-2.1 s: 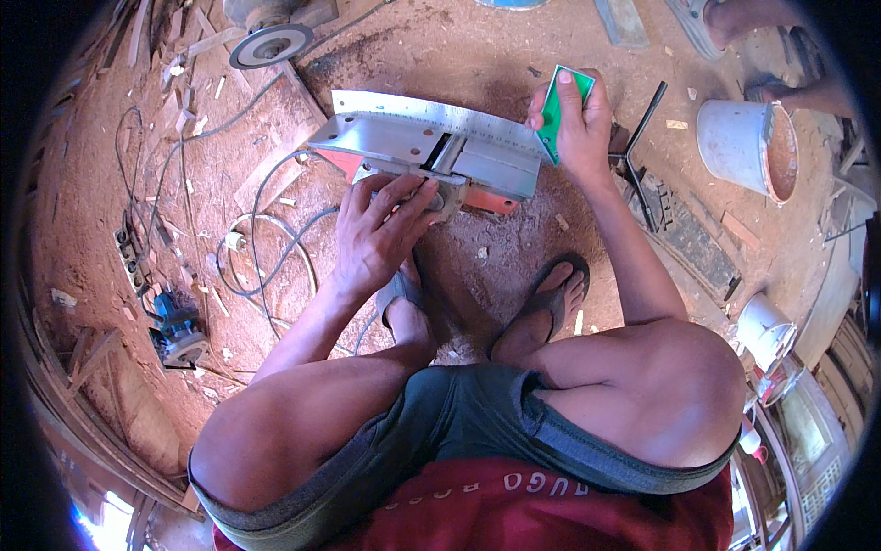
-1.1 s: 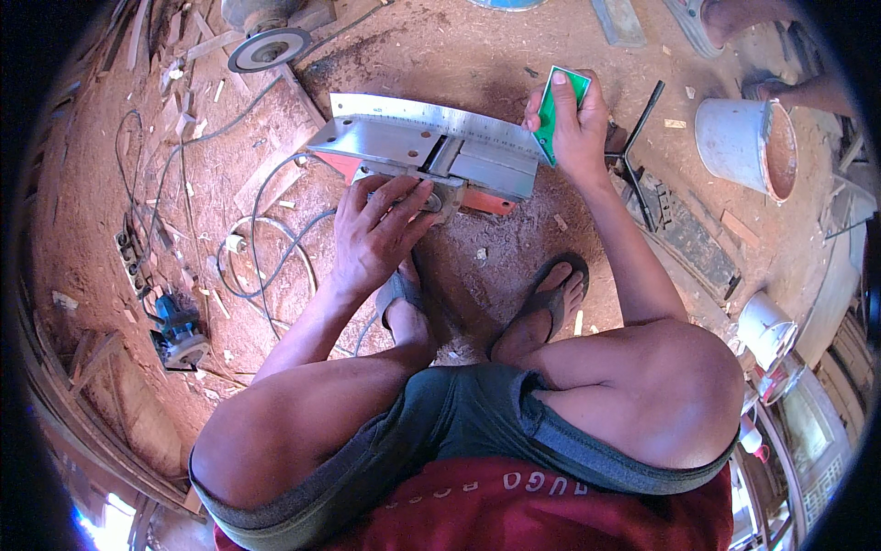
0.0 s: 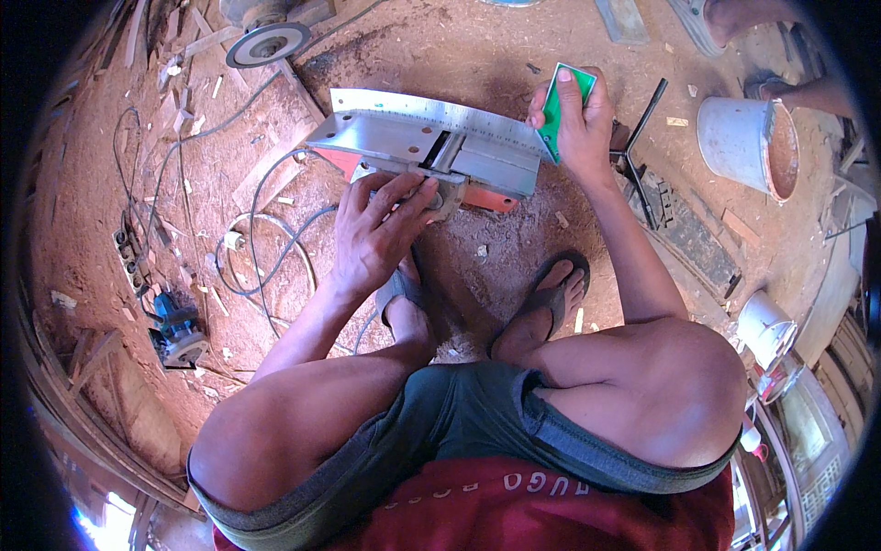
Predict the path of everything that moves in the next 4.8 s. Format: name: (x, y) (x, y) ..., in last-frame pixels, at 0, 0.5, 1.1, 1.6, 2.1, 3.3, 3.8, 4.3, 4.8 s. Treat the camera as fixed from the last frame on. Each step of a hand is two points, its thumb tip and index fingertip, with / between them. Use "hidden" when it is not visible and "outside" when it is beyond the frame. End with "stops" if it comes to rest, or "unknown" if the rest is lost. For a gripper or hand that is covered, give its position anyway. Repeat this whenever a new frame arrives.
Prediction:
steel try square with green handle: (472, 120) (472, 121) (471, 120) (472, 121) (473, 120) (474, 122) (470, 144) stops
right hand: (561, 69)/(555, 79) (561, 71)/(555, 78) (561, 70)/(556, 79) (562, 70)/(557, 79) (562, 70)/(558, 79) (581, 68)/(570, 78) (572, 79)/(563, 90) (567, 89)/(559, 97) (567, 92)/(559, 102)

